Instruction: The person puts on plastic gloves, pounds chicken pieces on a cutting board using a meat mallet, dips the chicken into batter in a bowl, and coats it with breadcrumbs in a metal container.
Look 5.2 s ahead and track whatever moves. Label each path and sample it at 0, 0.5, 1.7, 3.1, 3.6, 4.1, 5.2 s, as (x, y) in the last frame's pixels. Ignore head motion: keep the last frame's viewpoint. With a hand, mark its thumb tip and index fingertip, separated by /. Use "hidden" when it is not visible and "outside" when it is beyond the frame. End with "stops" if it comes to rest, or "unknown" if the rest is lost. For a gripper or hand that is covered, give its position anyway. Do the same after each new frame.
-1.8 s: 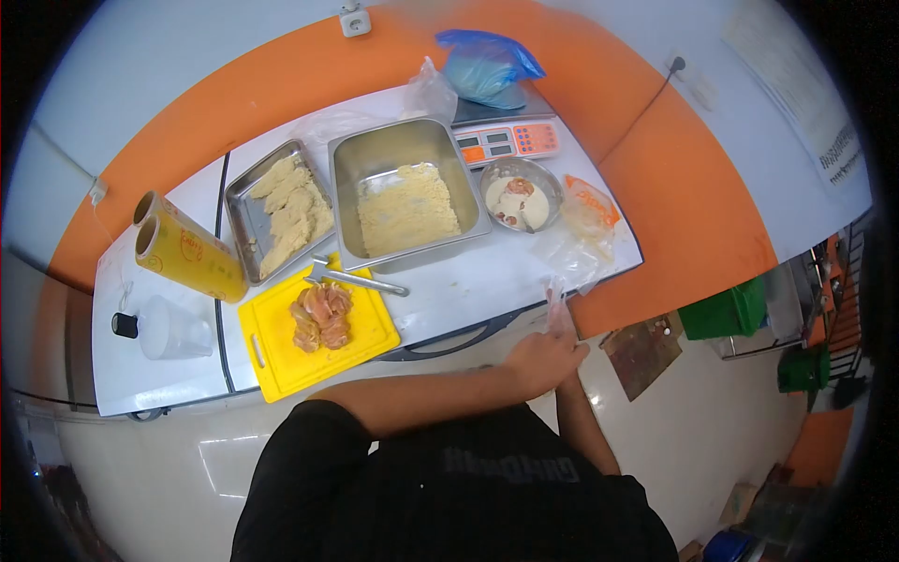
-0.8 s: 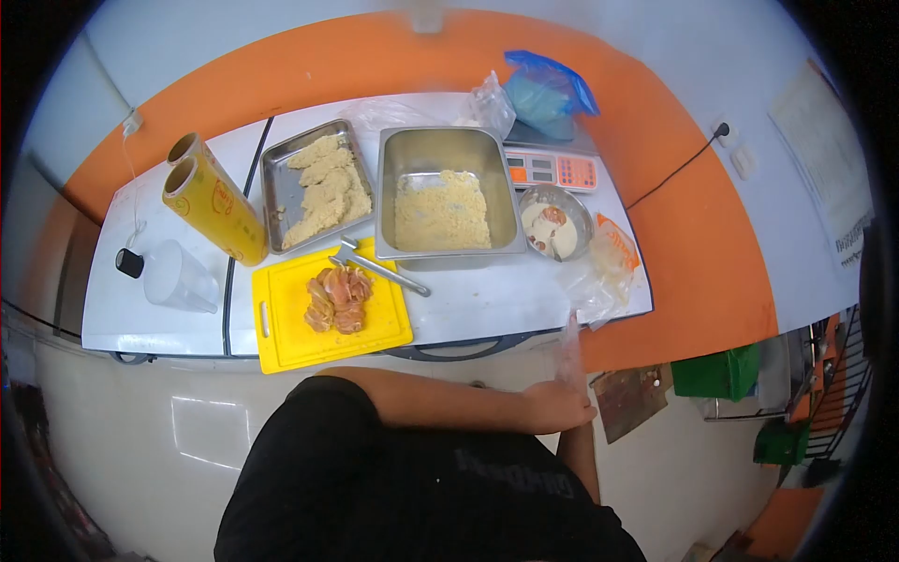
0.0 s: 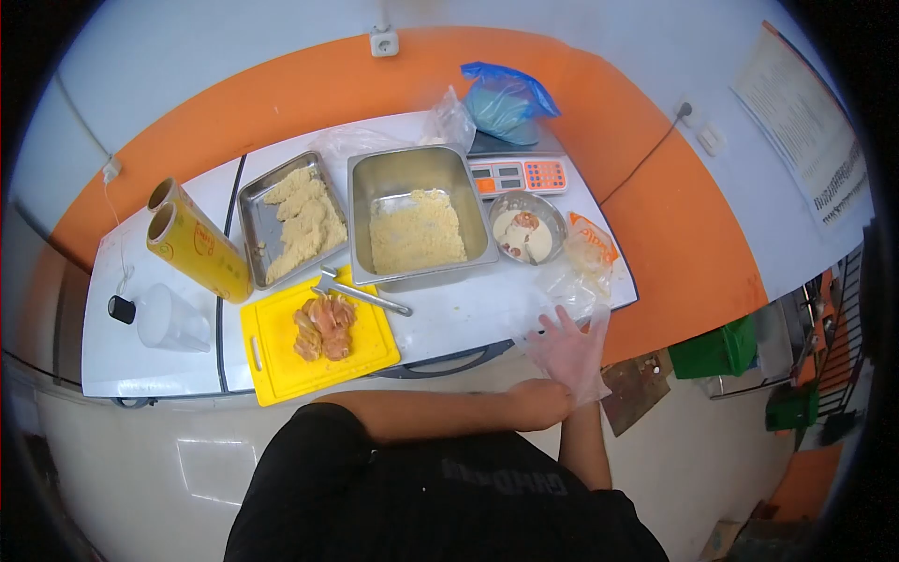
left hand: (555, 413)/(553, 410) (538, 422)/(538, 419) (418, 420)/(420, 415) (397, 295)/(389, 288) (297, 294)/(300, 295) (222, 343)/(224, 345) (226, 337)/(223, 344)
right hand: (604, 318)/(555, 308) (592, 322)/(545, 308) (424, 283)/(401, 246) (357, 192)/(356, 186) (422, 210)/(427, 195) (435, 229)/(432, 215) (401, 183)/(401, 207)

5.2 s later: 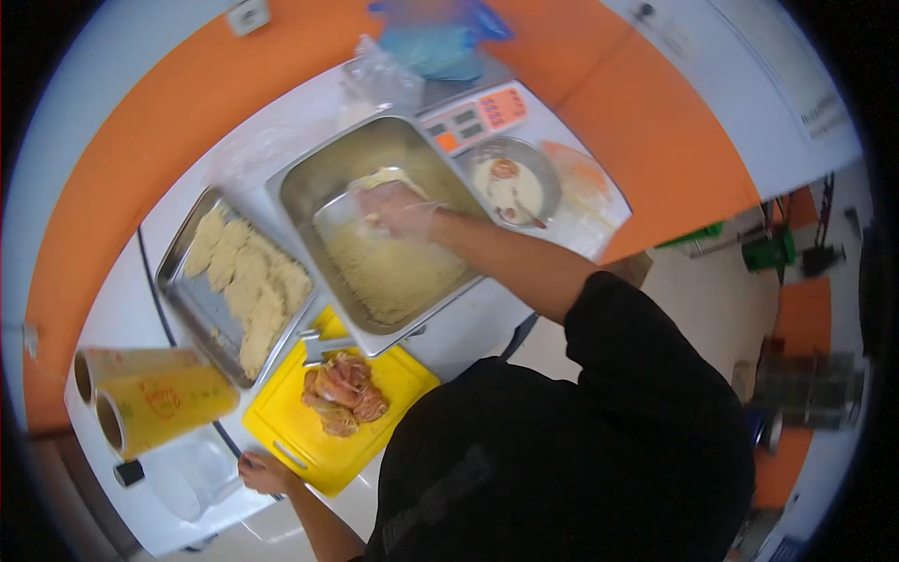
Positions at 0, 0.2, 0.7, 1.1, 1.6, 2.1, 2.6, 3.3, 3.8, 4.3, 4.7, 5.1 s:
left hand: (246, 452)/(246, 457) (245, 452)/(245, 457) (244, 453)/(245, 458) (244, 454)/(244, 458) (264, 480)/(258, 478) (563, 293)/(539, 268) (591, 251)/(592, 259) (627, 215)/(630, 230) (629, 218)/(630, 223) (626, 223)/(625, 225) (607, 233)/(606, 243) (597, 247)/(600, 253)
right hand: (355, 195)/(366, 223) (356, 205)/(373, 236) (538, 140)/(541, 146) (599, 165)/(590, 175) (606, 170)/(602, 175) (584, 195)/(579, 198) (575, 179)/(572, 173) (579, 179)/(575, 179) (593, 172)/(591, 174) (594, 164)/(596, 165) (605, 180)/(601, 177) (642, 182)/(633, 174)

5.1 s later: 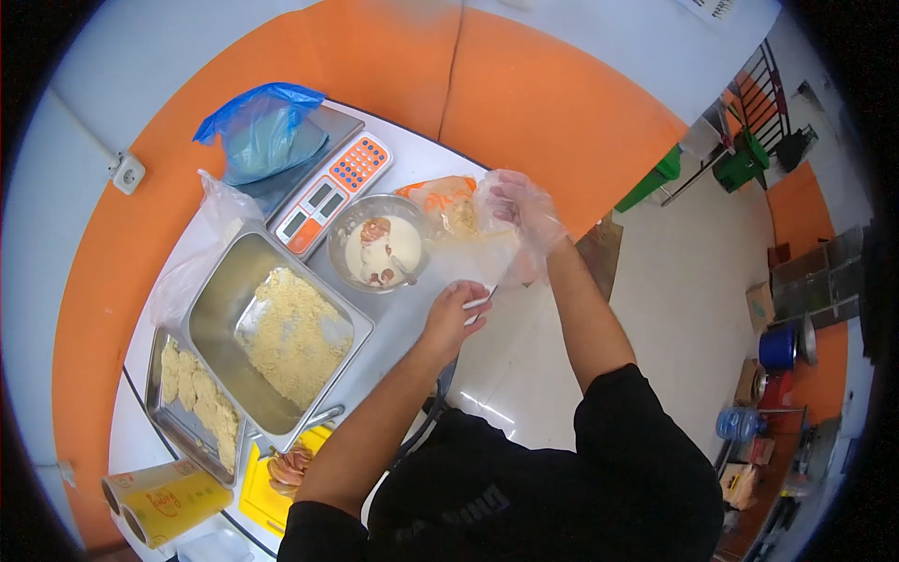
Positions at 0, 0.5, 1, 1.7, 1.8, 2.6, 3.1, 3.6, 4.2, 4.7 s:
clear breadcrumb bag with orange print: (458, 222) (458, 221) (462, 223) (459, 229) (455, 231) (468, 214) (468, 214) (468, 214) (455, 230) (438, 237)
left hand: (469, 284)/(479, 288) (467, 268)/(477, 271) (465, 300)/(475, 304) (415, 432)/(435, 425) (381, 474)/(407, 460) outside outside (302, 560)/(301, 535) outside/(309, 535) outside/(311, 546)
right hand: (506, 184)/(497, 178) (501, 208)/(496, 213) (559, 194)/(552, 191) (479, 190)/(463, 188) (452, 186)/(431, 184) (282, 309)/(284, 305) (240, 303)/(244, 309) (377, 221)/(389, 220) (456, 196)/(461, 198) (463, 189)/(456, 192)

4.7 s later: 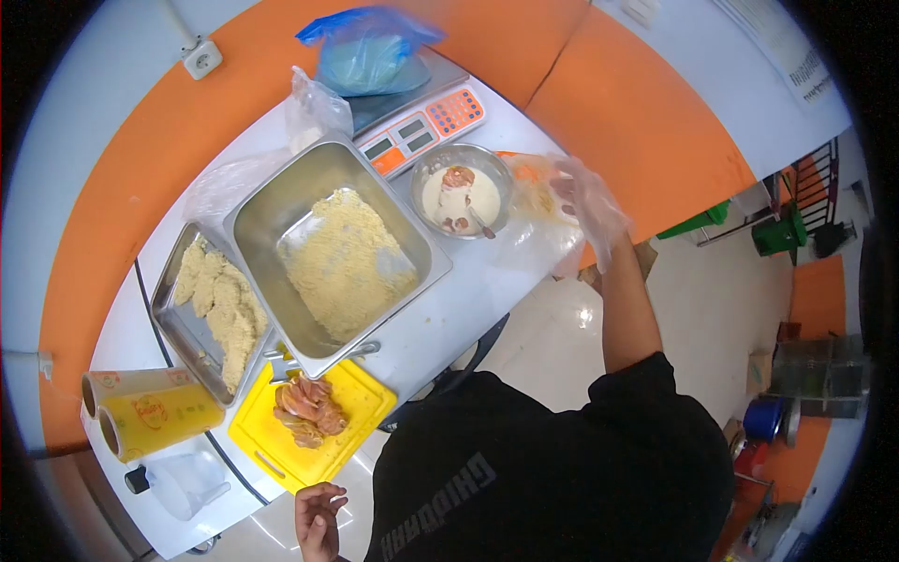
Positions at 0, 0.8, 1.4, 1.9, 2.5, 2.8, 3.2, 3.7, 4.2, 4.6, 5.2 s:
blue plastic bag of breadcrumbs: (368, 51) (368, 51) (356, 15) (362, 7) (401, 192) (401, 196) (407, 201) (405, 209) (409, 214) (408, 236) (336, 238)
left hand: (323, 521)/(320, 489) (317, 547)/(314, 520) (312, 532)/(310, 507) (272, 349)/(231, 297) (328, 285)/(379, 251) (334, 280)/(401, 248) (320, 289)/(390, 255) (318, 285)/(381, 258) (331, 275)/(387, 253) (339, 310)/(382, 292) (267, 323)/(282, 305)
right hand: (574, 164)/(558, 165) outside outside outside (237, 156)/(260, 168) (267, 185)/(287, 187) (284, 204)/(303, 202) (292, 210)/(310, 213) (295, 191)/(307, 208) (332, 142)/(325, 165) (353, 118)/(326, 140)

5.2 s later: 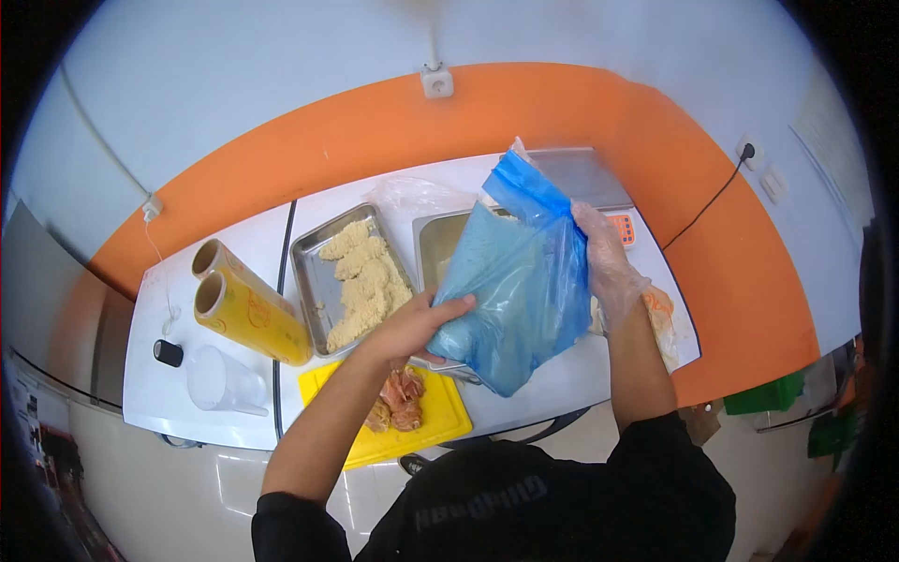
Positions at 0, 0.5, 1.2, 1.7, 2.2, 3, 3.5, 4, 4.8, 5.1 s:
blue plastic bag of breadcrumbs: (515, 278) (496, 228) (567, 144) (589, 137) (572, 157) (555, 164) stops
raw chicken piece: (378, 416) (378, 416) (378, 416) (378, 416) (378, 416) (372, 400) (349, 367) (339, 405) stops
metal meat mallet: (452, 371) (452, 371) (452, 371) (452, 371) (452, 371) (452, 371) (437, 362) (423, 353) (432, 348) (374, 400)
left hand: (474, 296)/(465, 298) (435, 250)/(414, 235) (328, 443)/(334, 446) (389, 552)/(394, 557) (370, 528)/(374, 530) (343, 519)/(347, 520) (321, 535)/(325, 535) (300, 504)/(304, 502) (327, 463)/(333, 456) (331, 464)/(337, 456)
right hand: (578, 206)/(552, 209) (594, 161)/(569, 161) (622, 51)/(607, 55) (589, 76)/(601, 77) (584, 101)/(598, 98) (368, 417)/(363, 411) (328, 365)/(323, 358) (416, 383)/(409, 372) (419, 378)/(425, 372) (354, 420)/(369, 411)

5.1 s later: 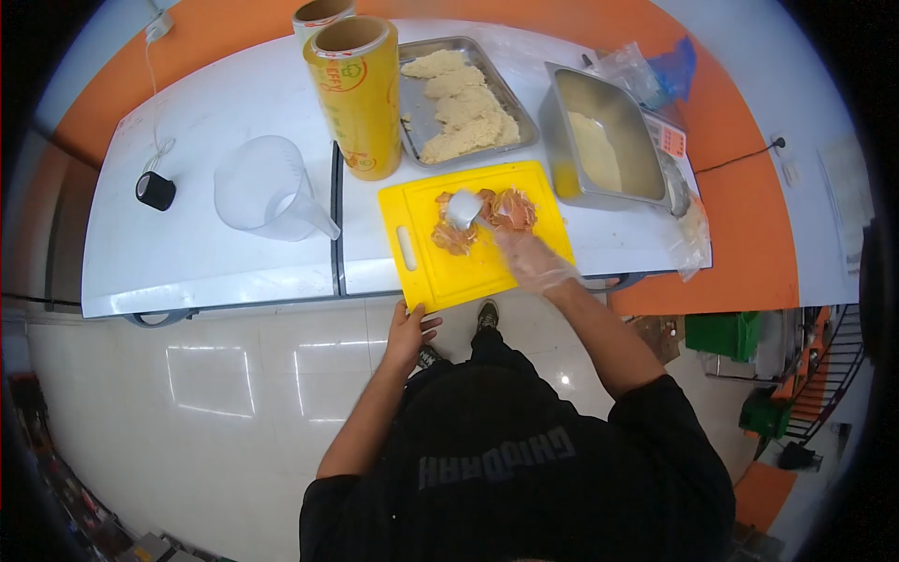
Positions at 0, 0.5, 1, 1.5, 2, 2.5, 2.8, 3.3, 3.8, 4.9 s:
metal meat mallet: (482, 225) (479, 200) (469, 179) (478, 200) (463, 214) (470, 217) (460, 224) (468, 213) (472, 207) (485, 166)
left hand: (424, 305)/(419, 296) (424, 307)/(419, 298) (420, 306)/(421, 300) (413, 299)/(416, 294) (400, 293)/(437, 295) (434, 283)/(457, 264) (433, 276)/(455, 255) (409, 275)/(440, 255) (411, 273)/(446, 253) (410, 284)/(440, 288)
right hand: (504, 232)/(504, 228) (493, 218)/(490, 213) (488, 214)/(487, 202) (495, 223)/(491, 203) (485, 236)/(482, 213) (494, 234)/(492, 208) (480, 229)/(486, 204) (480, 229)/(486, 196) (494, 233)/(492, 212) (514, 216)/(516, 210)

